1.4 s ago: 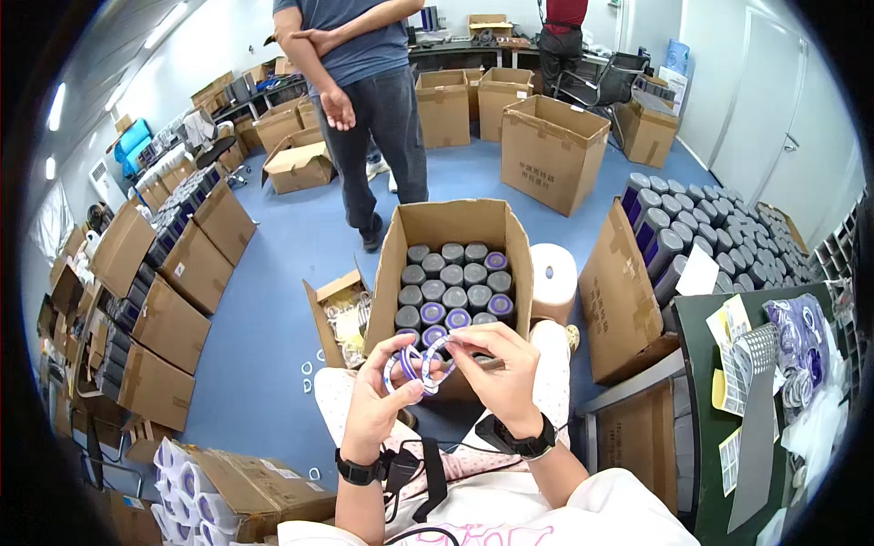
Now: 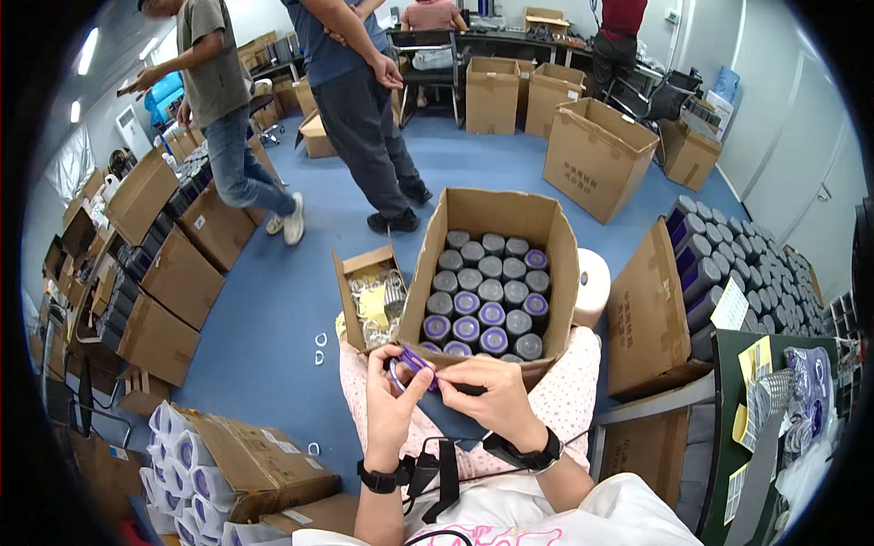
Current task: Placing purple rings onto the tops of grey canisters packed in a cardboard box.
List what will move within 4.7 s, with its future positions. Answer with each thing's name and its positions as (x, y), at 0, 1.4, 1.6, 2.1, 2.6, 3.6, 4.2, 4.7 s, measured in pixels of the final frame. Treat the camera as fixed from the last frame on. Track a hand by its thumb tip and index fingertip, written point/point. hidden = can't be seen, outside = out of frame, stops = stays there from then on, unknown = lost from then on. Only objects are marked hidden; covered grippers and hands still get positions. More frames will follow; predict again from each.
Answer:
bunch of purple rings with white backing: (406, 371) (325, 380) (312, 389) (319, 387) (393, 314) (377, 299) stops
purple ring: (418, 364) (344, 367) (323, 372) (333, 375) (459, 321) (524, 325) (524, 324) (530, 330)
white ring-shaped backing paper: hidden (343, 358) (369, 300) hidden hidden hidden hidden hidden
left hand: (427, 372)/(401, 352) (341, 370)/(306, 350) (321, 379)/(295, 364) (322, 380)/(309, 362) (413, 318)/(405, 296) (367, 283)/(368, 281) stops
right hand: (445, 386)/(445, 376) (355, 349)/(360, 345) (376, 295)/(377, 291) (359, 353)/(347, 361) (486, 316)/(468, 323) (523, 334)/(523, 330) (522, 334)/(525, 324) (526, 339)/(542, 329)

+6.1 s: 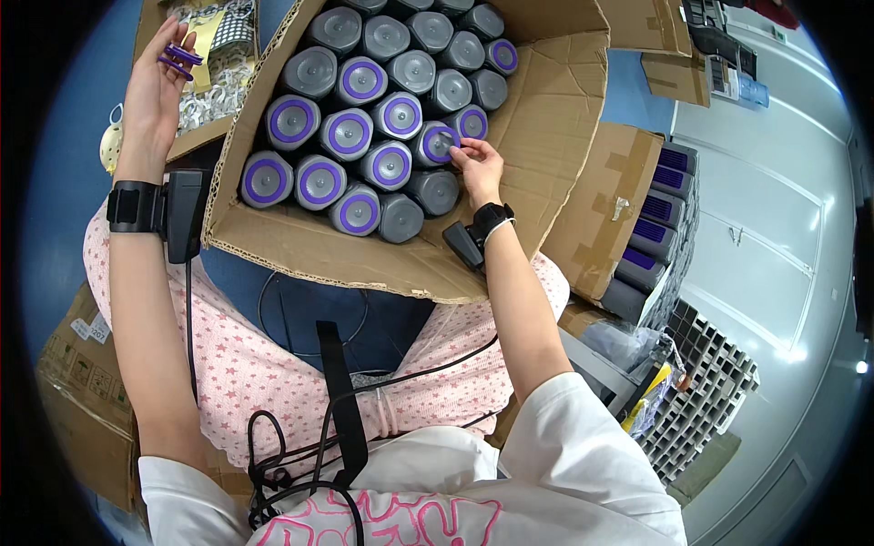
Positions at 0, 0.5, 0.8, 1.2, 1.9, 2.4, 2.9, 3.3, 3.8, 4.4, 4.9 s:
bunch of purple rings with white backing: (180, 60) (180, 62) (181, 59) (167, 76) (155, 91) stops
left hand: (167, 28)/(179, 18) (166, 31)/(178, 20) (166, 30)/(181, 18) (150, 48)/(165, 33) (134, 69)/(150, 49) (135, 65)/(152, 48) unknown
right hand: (451, 148)/(460, 140) (441, 155)/(454, 145) (433, 159)/(461, 134) (440, 155)/(456, 141) (428, 132)/(463, 141) (441, 126)/(451, 140) (449, 133)/(444, 141) (451, 135)/(447, 138) (453, 145)/(457, 140) (421, 154)/(454, 148) (423, 152)/(453, 145)

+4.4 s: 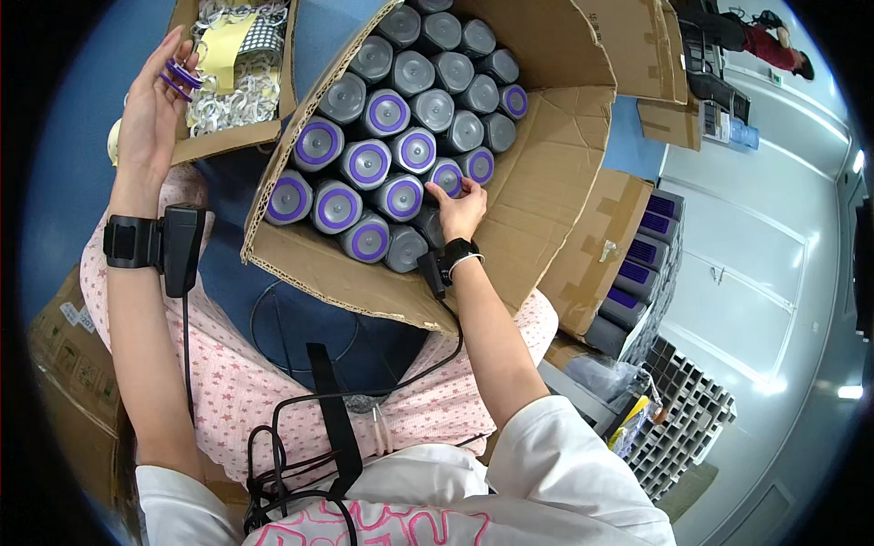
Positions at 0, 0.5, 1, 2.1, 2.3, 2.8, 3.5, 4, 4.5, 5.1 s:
bunch of purple rings with white backing: (180, 81) (181, 78) (227, 56) (180, 78) (185, 84) (190, 86) (187, 76) (193, 91) (149, 103) (191, 52)
purple ring: hidden hidden hidden hidden hidden hidden hidden hidden (152, 84) (226, 19)
left hand: (164, 46)/(185, 29) (167, 43)/(185, 28) (197, 38)/(222, 12) (160, 49)/(198, 18) (170, 44)/(202, 19) (186, 51)/(206, 36) (168, 45)/(186, 30) (169, 58)/(191, 38) (124, 94)/(133, 87) (165, 36)/(196, 6)
right hand: (433, 185)/(465, 182) (435, 183)/(464, 179) (450, 159)/(467, 143) (213, 24)/(220, 7) (205, 41)/(210, 27) (223, 46)/(233, 37) (204, 55)/(208, 39) (195, 69)/(194, 48) (225, 31)/(234, 24) (241, 10)/(239, 29)

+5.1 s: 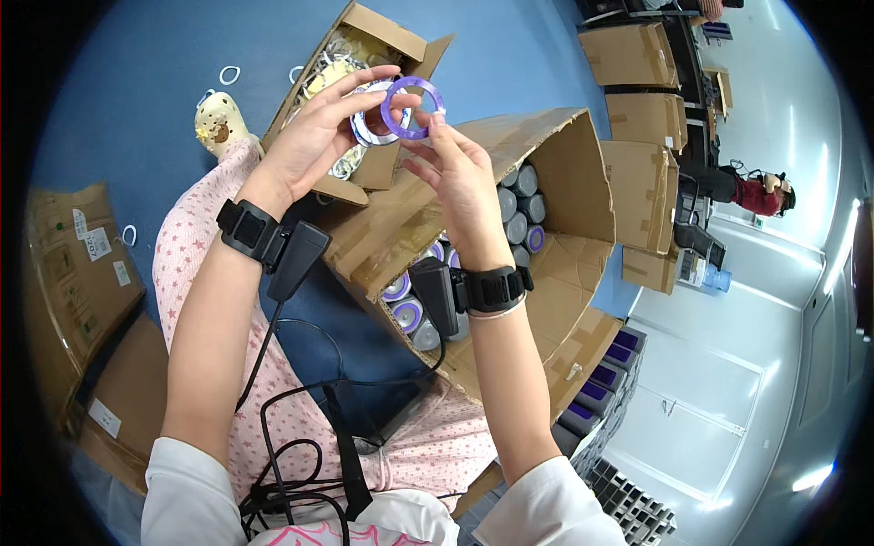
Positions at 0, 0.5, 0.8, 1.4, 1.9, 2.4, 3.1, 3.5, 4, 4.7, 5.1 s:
bunch of purple rings with white backing: (378, 115) (340, 121) (341, 120) (350, 126) (345, 124) (349, 126) (348, 129) (345, 127) stops
purple ring: (412, 108) (495, 253) (451, 222) (421, 194) stops
left hand: (372, 86)/(393, 74) (350, 84)/(360, 81) (350, 90)/(357, 88) (358, 93)/(366, 94) (354, 92)/(360, 92) (357, 94)/(363, 95) (354, 97)/(362, 97) (350, 93)/(358, 93) stops
right hand: (435, 116)/(410, 118) (517, 259)/(502, 254) (446, 234)/(450, 229) (412, 210)/(411, 201) (409, 212)/(418, 193) (406, 208)/(424, 185) (413, 213)/(432, 183) (414, 218)/(434, 187) (416, 217)/(428, 176) (423, 215)/(425, 180) (423, 200)/(434, 189)

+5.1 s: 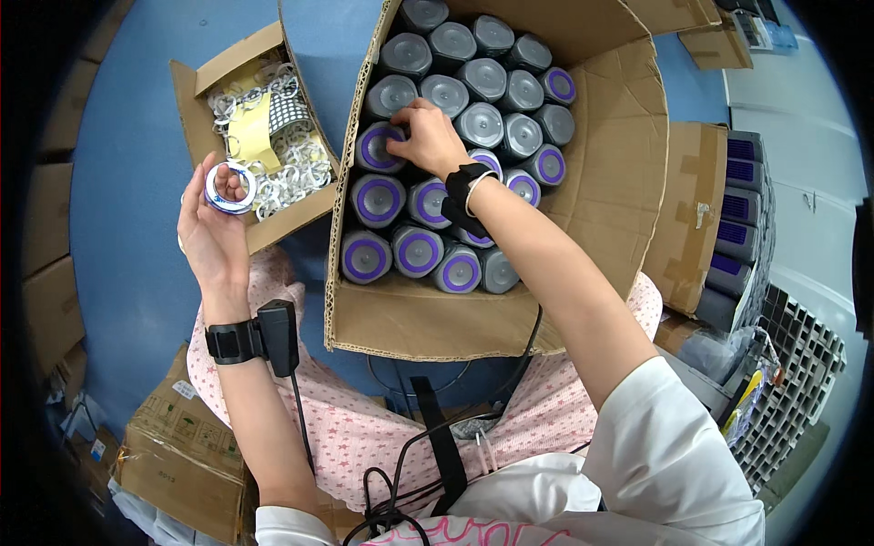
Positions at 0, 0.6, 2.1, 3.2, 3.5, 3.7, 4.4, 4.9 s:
bunch of purple rings with white backing: (229, 188) (228, 187) (229, 186) (229, 201) (218, 202) (218, 198) (209, 204) (184, 209)
purple ring: hidden hidden hidden (215, 175) (210, 177) (215, 174) (213, 167) (174, 177)
left hand: (197, 173)/(216, 153) (197, 172)/(216, 154) (196, 172)/(214, 154) (188, 178)/(207, 131) (191, 181)/(203, 136) (200, 175)/(211, 133) (192, 182)/(195, 145) (151, 203)/(154, 171)
right hand: (394, 145)/(399, 124) (390, 136)/(394, 128) (386, 127)/(388, 116) (238, 205)/(235, 190) (240, 203)/(236, 186) (237, 203)/(241, 192) (255, 105)/(269, 101) (240, 120)/(262, 115)

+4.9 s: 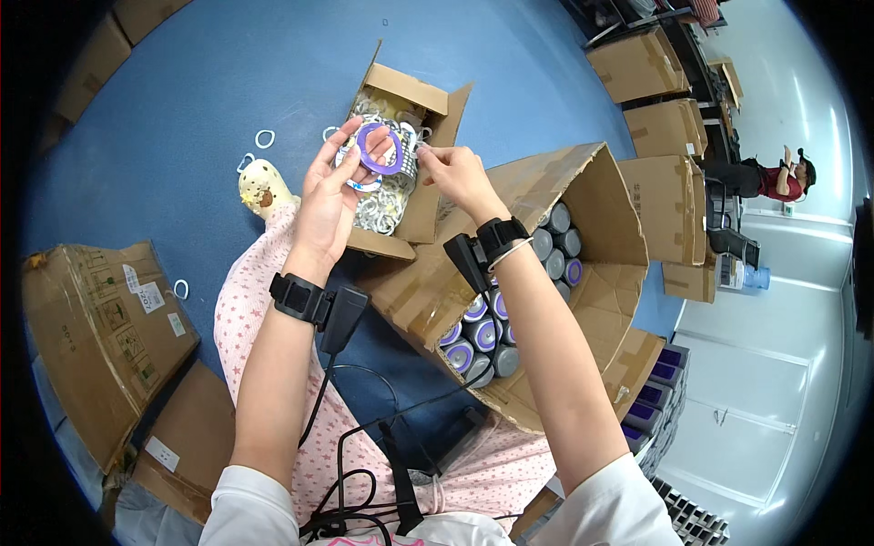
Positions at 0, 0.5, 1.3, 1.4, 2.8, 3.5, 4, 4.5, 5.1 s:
bunch of purple rings with white backing: (362, 173) (393, 182) (390, 178) (391, 179) (390, 181) (390, 181) (393, 180) (401, 183) (436, 189)
purple ring: (380, 147) (416, 161) (510, 270) (509, 270) (514, 270) (508, 269) (512, 269) (505, 268) hidden
left hand: (352, 142)/(359, 120) (397, 156)/(403, 130) (388, 153)/(393, 139) (388, 153)/(393, 140) (392, 156)/(392, 140) (390, 156)/(391, 142) (393, 159)/(394, 141) (402, 162)/(401, 144) (426, 184)/(422, 164)
right hand: (420, 155)/(426, 163) (439, 168)/(444, 149) (526, 277)/(526, 280) (526, 277)/(526, 279) (510, 281)/(529, 271) (504, 283)/(526, 264) (500, 272)/(528, 262) (508, 262)/(518, 262) (529, 230)/(532, 221)

